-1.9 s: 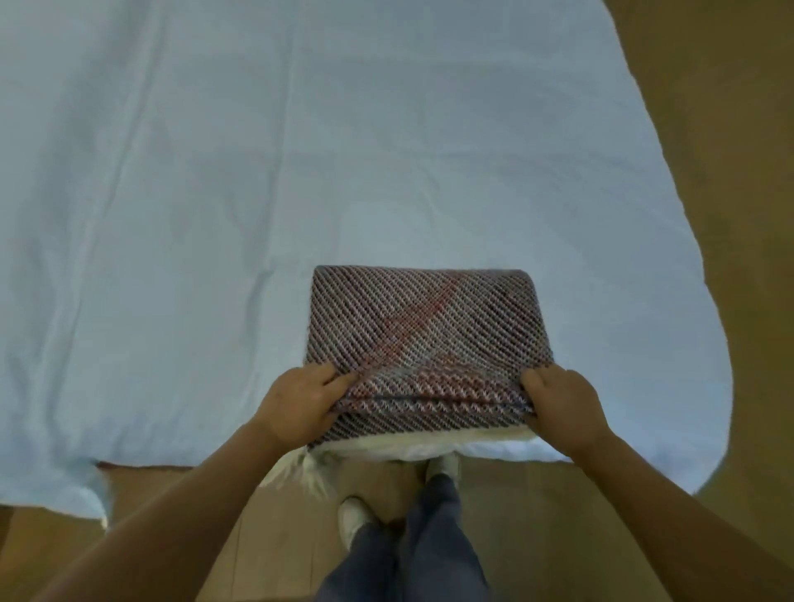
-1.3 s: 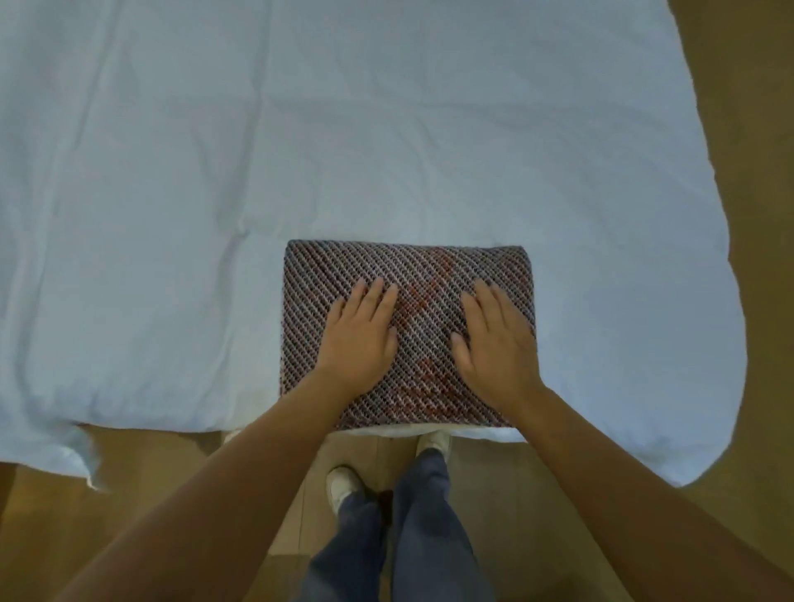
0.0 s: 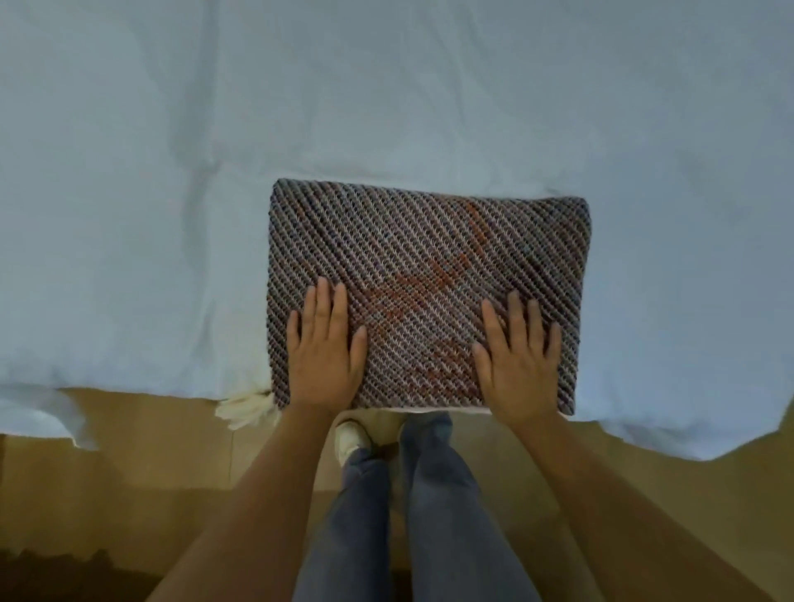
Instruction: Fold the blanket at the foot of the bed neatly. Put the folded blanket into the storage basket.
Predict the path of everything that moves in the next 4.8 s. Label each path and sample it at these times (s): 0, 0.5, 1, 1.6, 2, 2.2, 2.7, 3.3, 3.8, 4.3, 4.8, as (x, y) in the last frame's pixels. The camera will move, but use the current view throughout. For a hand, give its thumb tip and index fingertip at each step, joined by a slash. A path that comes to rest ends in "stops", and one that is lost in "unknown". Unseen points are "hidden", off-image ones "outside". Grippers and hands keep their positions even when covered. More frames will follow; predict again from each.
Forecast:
small folded brown knitted blanket: (426, 299) (426, 308) (703, 437) outside outside outside outside outside outside outside outside
left hand: (362, 325)/(335, 284) (341, 295)/(306, 266) (624, 378)/(578, 290) outside outside outside outside outside outside outside outside
right hand: (475, 342)/(488, 306) (527, 299)/(564, 295) outside outside outside outside outside outside outside outside outside

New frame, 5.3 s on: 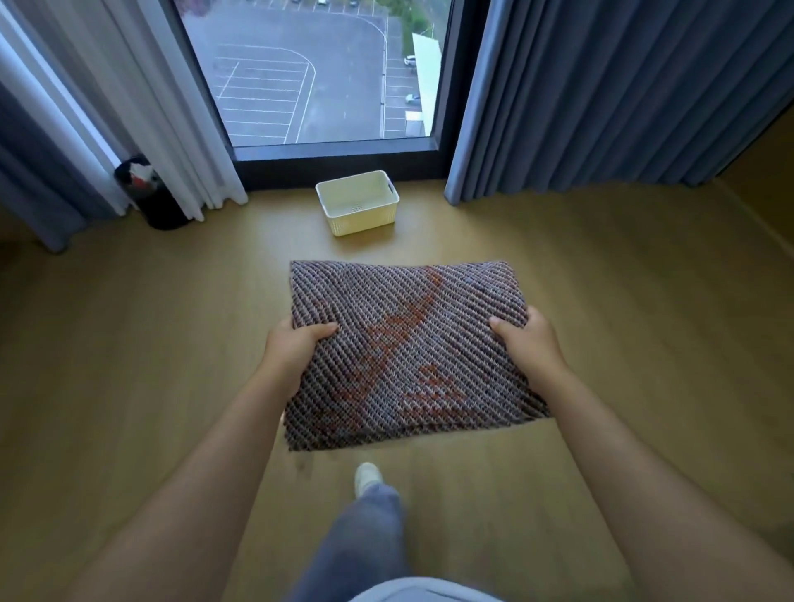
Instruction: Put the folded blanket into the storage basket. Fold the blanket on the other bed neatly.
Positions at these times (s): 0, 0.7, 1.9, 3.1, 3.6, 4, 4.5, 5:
small folded brown knitted blanket: (411, 349) (417, 145) (358, 177) (358, 213) (366, 200) (366, 200) (366, 200) hidden
left hand: (334, 322)/(323, 310) (370, 131)/(363, 133) (334, 183)/(329, 184) (354, 224)/(342, 203) (376, 157)/(367, 147) (422, 105)/(423, 97) (566, 175)/(590, 171) (736, 462)/outside
right hand: (491, 316)/(498, 307) (456, 120)/(461, 121) (377, 168)/(380, 162) (374, 222)/(364, 199) (376, 157)/(374, 145) (421, 117)/(434, 104) (557, 194)/(602, 186) (707, 493)/outside

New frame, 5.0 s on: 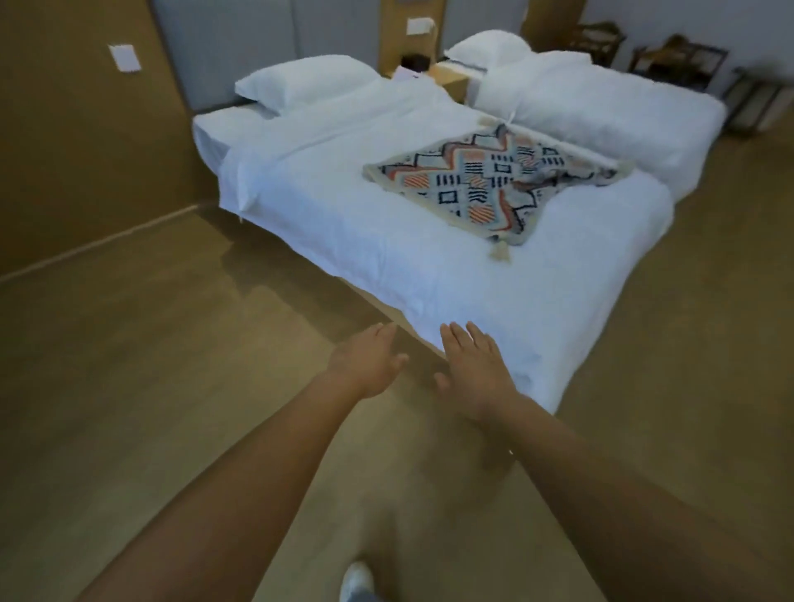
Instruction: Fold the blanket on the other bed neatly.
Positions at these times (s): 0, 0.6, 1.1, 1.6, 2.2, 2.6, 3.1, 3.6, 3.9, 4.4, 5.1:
geometric patterned blanket with tassels: (486, 175) (486, 175) (486, 175) (486, 175) (494, 172) (497, 172) (495, 175) (495, 175) (490, 177) (475, 187) (468, 201)
left hand: (405, 352)/(391, 319) (568, 264)/(553, 245) (529, 240)/(511, 235) (512, 248)/(490, 237) (495, 258)/(493, 266) (501, 278)/(487, 271) (547, 229)/(531, 223) (587, 184)/(577, 181) (571, 189)/(564, 186) (575, 199)/(567, 198) (580, 164)/(573, 168)
right hand: (436, 365)/(443, 316) (611, 280)/(616, 250) (561, 236)/(556, 218) (527, 250)/(516, 237) (512, 261)/(495, 253) (512, 271)/(495, 260) (557, 227)/(544, 218) (617, 182)/(608, 179) (602, 183)/(591, 177) (591, 184)/(584, 187) (599, 162)/(597, 164)

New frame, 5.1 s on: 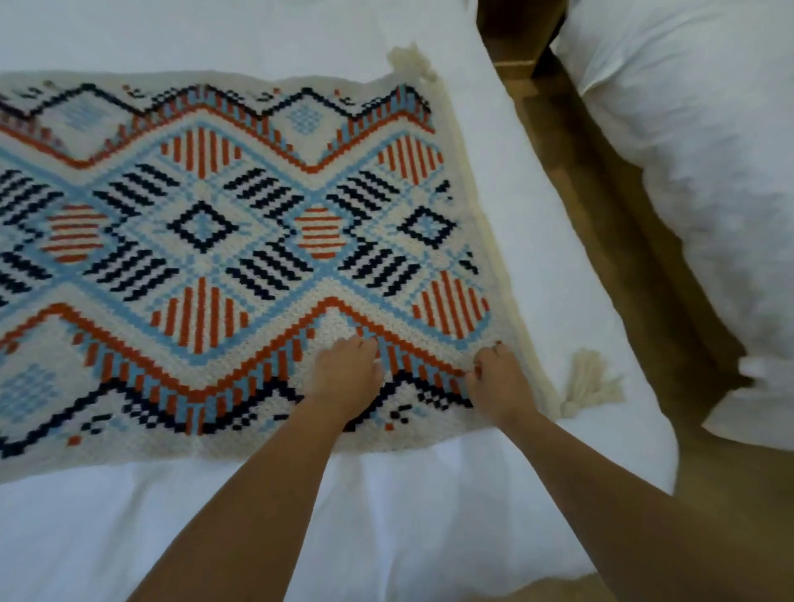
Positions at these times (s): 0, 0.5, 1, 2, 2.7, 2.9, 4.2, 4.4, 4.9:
geometric patterned blanket with tassels: (205, 238) (205, 238) (220, 260) (175, 268) (201, 283) (193, 293) (147, 260) (137, 268) (120, 263)
left hand: (379, 353)/(373, 343) (480, 239)/(476, 229) (455, 222)/(469, 185) (142, 223)/(159, 210) outside outside outside outside outside
right hand: (472, 367)/(475, 364) (495, 272)/(508, 266) (475, 264)/(485, 275) (109, 298)/(120, 316) outside outside outside outside outside

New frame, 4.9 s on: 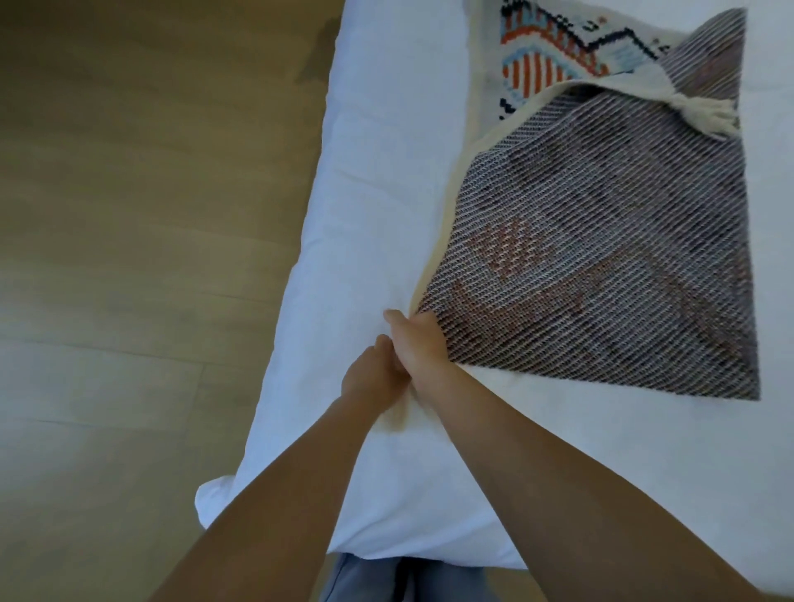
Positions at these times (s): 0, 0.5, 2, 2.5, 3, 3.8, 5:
geometric patterned blanket with tassels: (598, 199) (594, 212) (600, 160) (616, 132) (609, 91) (594, 12) (597, 83)
left hand: (401, 356)/(391, 346) (340, 382)/(341, 382) (521, 97)/(526, 96) (583, 71)/(583, 81) outside outside outside
right hand: (385, 310)/(400, 322) (353, 343)/(368, 344) (528, 125)/(525, 127) (634, 62)/(638, 82) outside outside (444, 14)/(450, 11)

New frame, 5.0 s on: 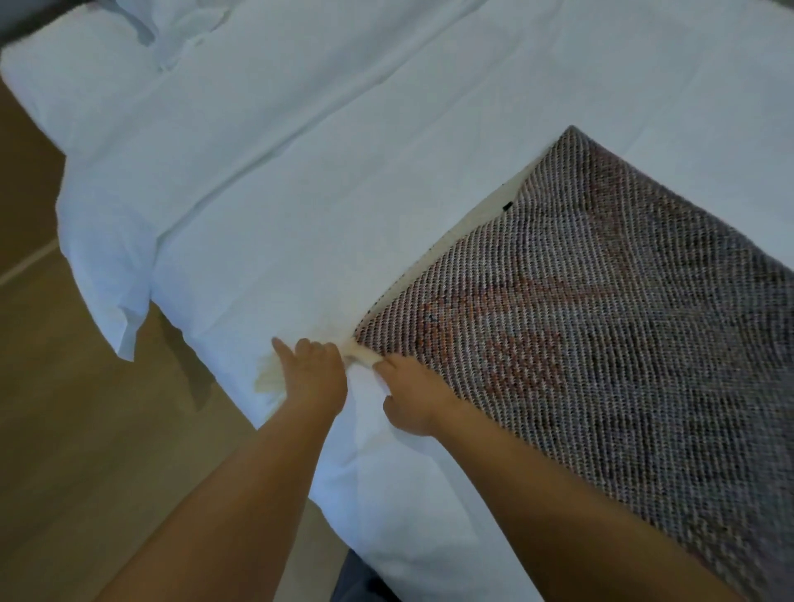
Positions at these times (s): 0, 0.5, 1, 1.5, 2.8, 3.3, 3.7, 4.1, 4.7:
geometric patterned blanket with tassels: (633, 354) (664, 342) (603, 306) (597, 296) (659, 365) (660, 391) (657, 402) (658, 391) (756, 447)
left hand: (327, 370)/(324, 353) (496, 236)/(482, 242) (519, 209)/(507, 205) (503, 222)/(482, 205) (419, 322)/(400, 292) (559, 499)/(585, 460) (557, 531)/(574, 488) outside outside
right hand: (390, 391)/(376, 363) (512, 259)/(507, 261) (548, 174)/(540, 151) (522, 187)/(536, 154) (429, 375)/(454, 331) outside/(634, 564) (621, 598)/(639, 541) outside outside

